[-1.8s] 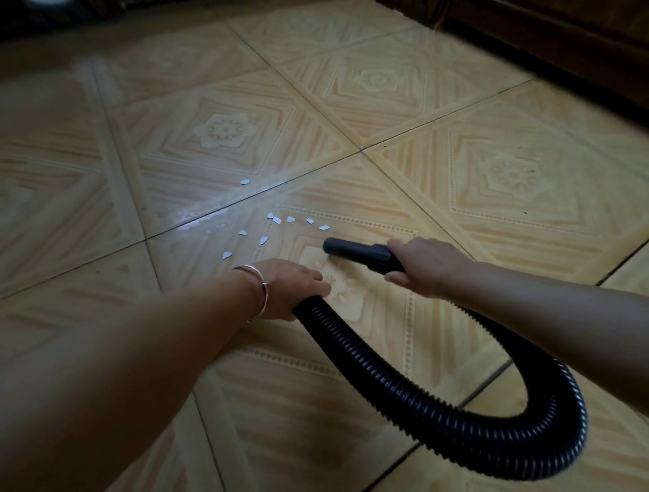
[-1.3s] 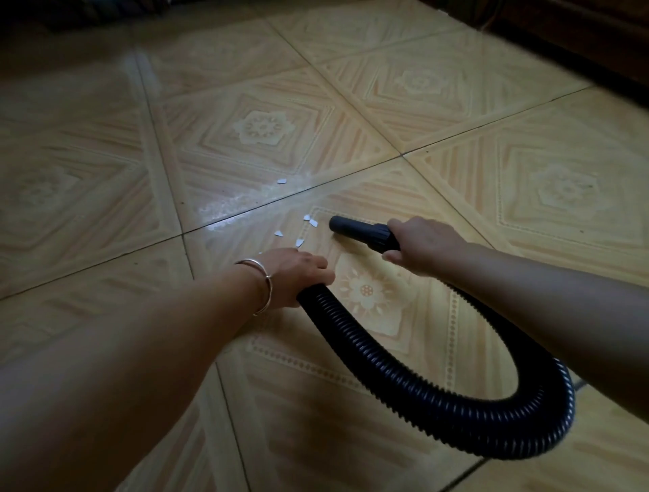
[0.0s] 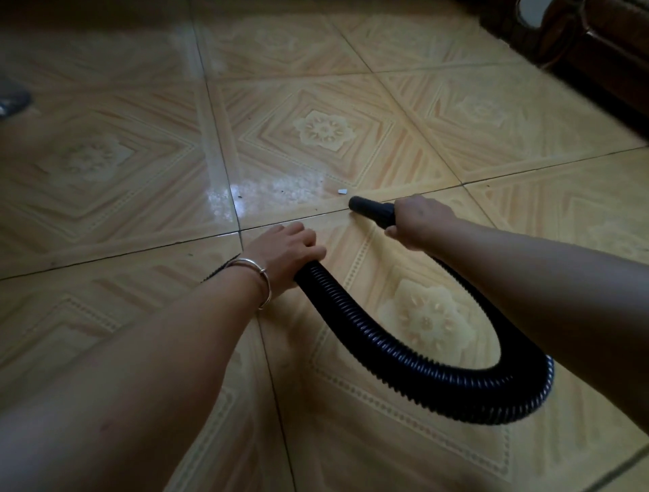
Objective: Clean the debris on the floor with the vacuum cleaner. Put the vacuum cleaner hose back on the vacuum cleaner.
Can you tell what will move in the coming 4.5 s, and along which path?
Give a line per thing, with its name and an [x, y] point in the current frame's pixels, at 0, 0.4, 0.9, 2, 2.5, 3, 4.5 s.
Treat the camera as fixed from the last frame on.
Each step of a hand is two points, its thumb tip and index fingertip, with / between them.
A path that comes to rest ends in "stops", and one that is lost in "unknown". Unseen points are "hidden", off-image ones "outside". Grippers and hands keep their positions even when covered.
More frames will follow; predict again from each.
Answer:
black ribbed vacuum hose with nozzle: [426, 383] [422, 372] outside hidden hidden hidden hidden
left hand: [307, 272]/[318, 254] [293, 274]/[295, 249] [242, 303]/[291, 287] unknown
right hand: [385, 223]/[397, 212] [377, 221]/[385, 209] [374, 325]/[387, 306] unknown

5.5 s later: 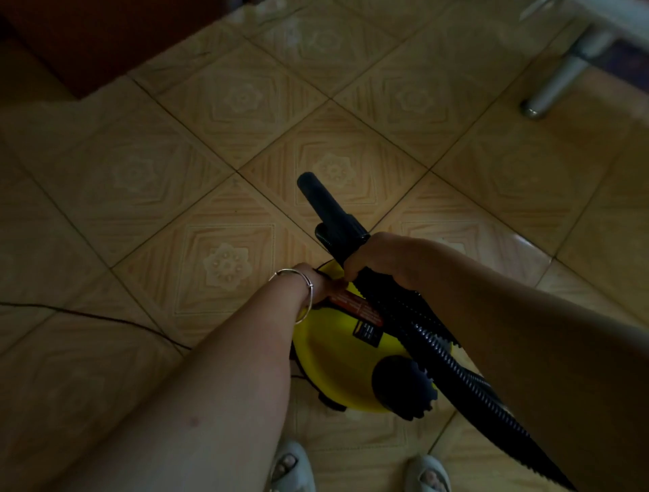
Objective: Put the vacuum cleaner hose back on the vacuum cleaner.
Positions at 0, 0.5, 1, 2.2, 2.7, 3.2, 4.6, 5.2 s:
black ribbed vacuum hose with nozzle: [411, 325] [428, 328] [450, 330] outside outside outside outside outside
yellow canister vacuum cleaner: [355, 345] [373, 348] [381, 358] outside outside outside outside outside
left hand: [349, 285]/[318, 288] [356, 282]/[349, 263] [417, 336]/[385, 335] outside unknown
right hand: [345, 282]/[349, 271] [363, 273]/[364, 264] [374, 294]/[375, 280] outside outside outside outside outside

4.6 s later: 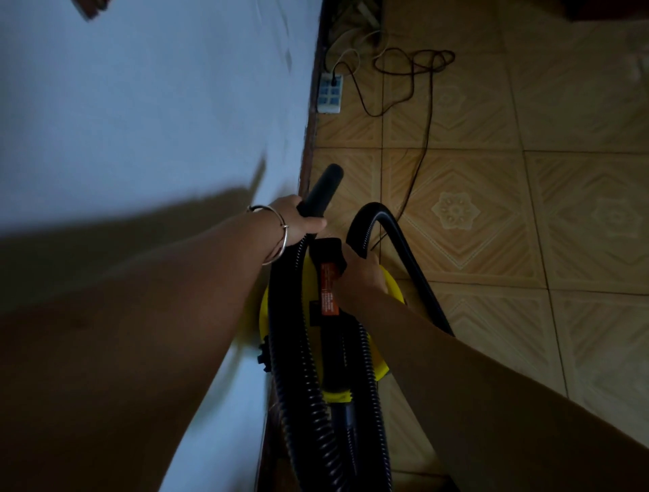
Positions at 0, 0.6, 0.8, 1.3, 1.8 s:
left hand: [328, 220]/[310, 215] [294, 252]/[292, 203] [282, 270]/[288, 214] [265, 272]/[277, 231] [269, 267]/[277, 241]
right hand: [337, 280]/[343, 239] [330, 283]/[363, 255] [337, 291]/[349, 286] [337, 284]/[346, 290] [346, 273]/[355, 284]

